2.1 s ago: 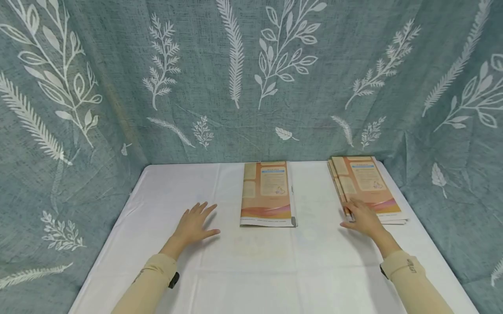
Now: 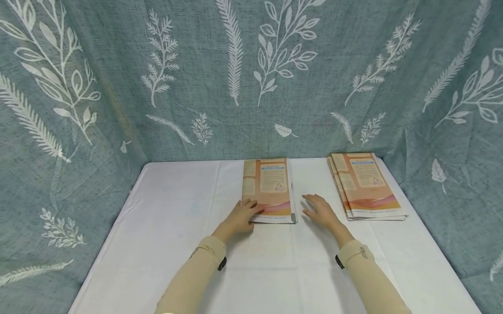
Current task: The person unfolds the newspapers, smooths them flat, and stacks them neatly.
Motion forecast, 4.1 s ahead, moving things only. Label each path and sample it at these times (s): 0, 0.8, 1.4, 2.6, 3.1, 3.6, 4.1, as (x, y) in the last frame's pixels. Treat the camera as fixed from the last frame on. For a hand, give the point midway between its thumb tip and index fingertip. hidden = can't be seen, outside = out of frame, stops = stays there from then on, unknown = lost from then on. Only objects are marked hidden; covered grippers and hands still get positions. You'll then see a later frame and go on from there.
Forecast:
newspaper: (268, 191) (267, 191) (266, 189) (266, 187) (267, 187) (259, 186) (244, 187)
left hand: (249, 213) (249, 215) (248, 210) (244, 205) (241, 196) (231, 194) (206, 193)
right hand: (292, 201) (293, 202) (289, 204) (277, 207) unknown

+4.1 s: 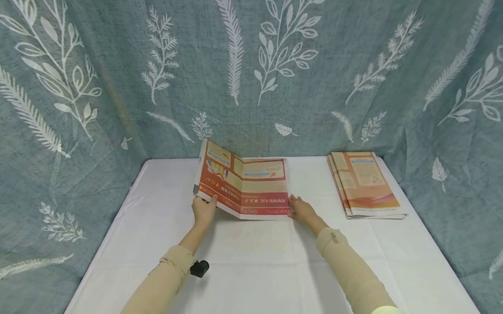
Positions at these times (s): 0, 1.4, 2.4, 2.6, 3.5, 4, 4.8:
newspaper: (244, 186) (252, 193) (263, 192) (262, 192) (260, 193) (260, 198) (264, 206)
left hand: (206, 192) (190, 214) (209, 212) (209, 207) (204, 210) (205, 210) (210, 207)
right hand: (278, 204) (287, 213) (299, 212) (295, 212) (292, 212) (297, 204) (302, 200)

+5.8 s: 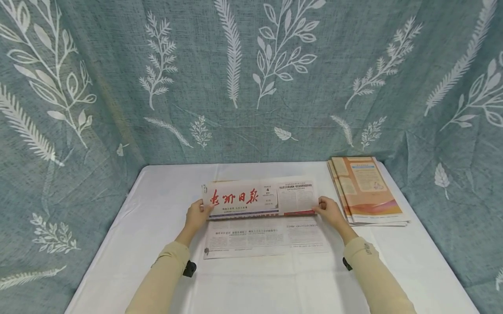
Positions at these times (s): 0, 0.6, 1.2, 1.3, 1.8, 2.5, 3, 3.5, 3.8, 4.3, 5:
left hand: (204, 203) (204, 204) (201, 196) (202, 193) (204, 193) (199, 185) (218, 197) (233, 225) (233, 227) (235, 207) (234, 209)
right hand: (302, 206) (303, 199) (300, 200) (302, 198) (304, 193) (299, 191) (301, 183) unknown

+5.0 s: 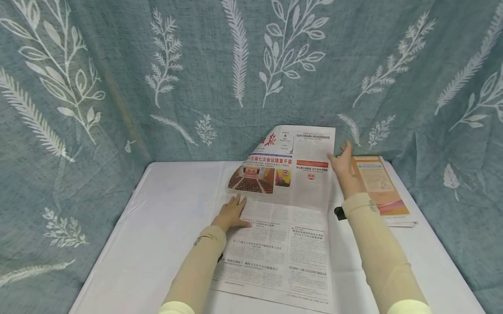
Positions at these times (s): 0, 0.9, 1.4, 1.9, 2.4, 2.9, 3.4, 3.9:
newspaper: (277, 218) (279, 226) (273, 227) (274, 228) (275, 230) (274, 232) (272, 236) (273, 238)
left hand: (239, 209) (235, 201) (220, 178) (220, 174) (237, 212) (230, 216) (228, 219) (228, 222)
right hand: (321, 145) (305, 195) (304, 200) (303, 202) (302, 202) (301, 204) (300, 209) (299, 208)

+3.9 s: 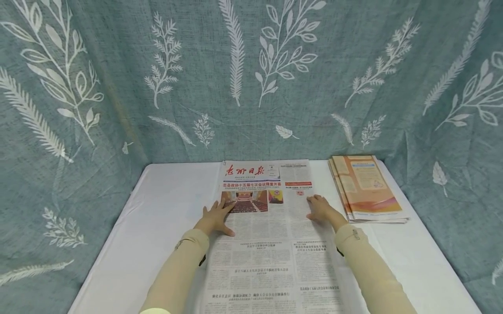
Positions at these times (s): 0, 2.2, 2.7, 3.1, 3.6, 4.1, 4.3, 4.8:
left hand: (225, 216) (304, 229) (300, 223) (290, 219) (277, 218) (258, 215) (251, 213) (236, 213)
right hand: (294, 203) (309, 216) (309, 216) unknown

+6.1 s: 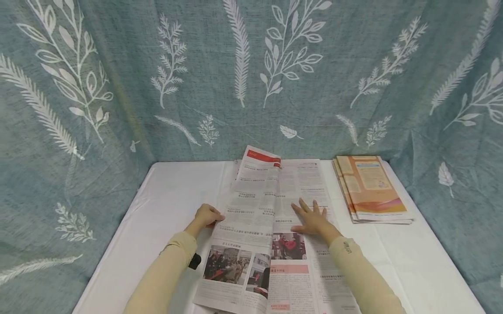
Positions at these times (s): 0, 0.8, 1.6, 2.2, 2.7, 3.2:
newspaper: (272, 229) (261, 231) (249, 231) (250, 231) (249, 231) (244, 232)
left hand: (213, 216) (187, 224) (171, 218) (201, 224) (198, 227) (188, 230)

